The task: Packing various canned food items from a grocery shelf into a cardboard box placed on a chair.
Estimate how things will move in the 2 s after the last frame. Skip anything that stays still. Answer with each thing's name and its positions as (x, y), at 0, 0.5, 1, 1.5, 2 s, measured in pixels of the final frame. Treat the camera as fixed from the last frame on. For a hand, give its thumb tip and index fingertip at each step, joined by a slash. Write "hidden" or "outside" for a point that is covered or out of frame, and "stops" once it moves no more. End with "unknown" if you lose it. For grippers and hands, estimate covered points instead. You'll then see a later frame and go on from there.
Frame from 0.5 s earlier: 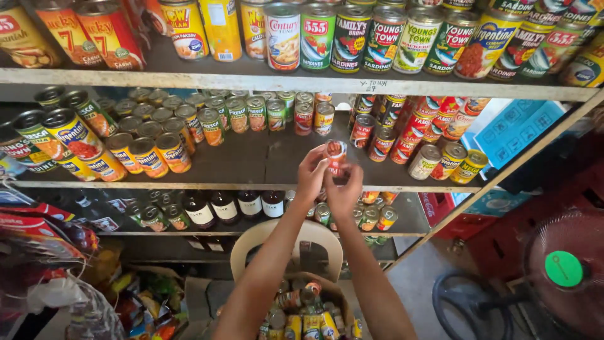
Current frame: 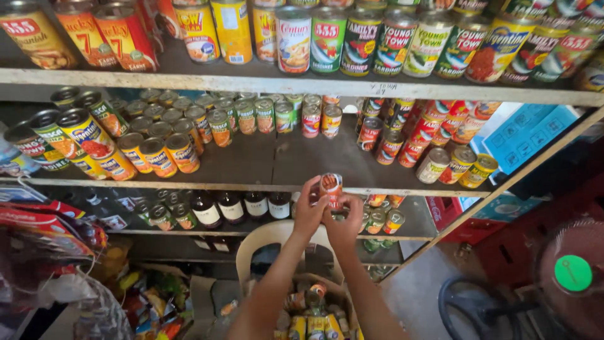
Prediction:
small red-labeled can: (331, 191) (321, 282) (318, 326) hidden hidden
left hand: (326, 198)/(320, 179) (320, 283)/(312, 266) (327, 326)/(326, 317) (319, 327)/(320, 317) (318, 316)/(317, 317)
right hand: (327, 205)/(339, 201) (316, 286)/(326, 277) (321, 317)/(314, 321) (312, 327)/(312, 318) (312, 320)/(315, 308)

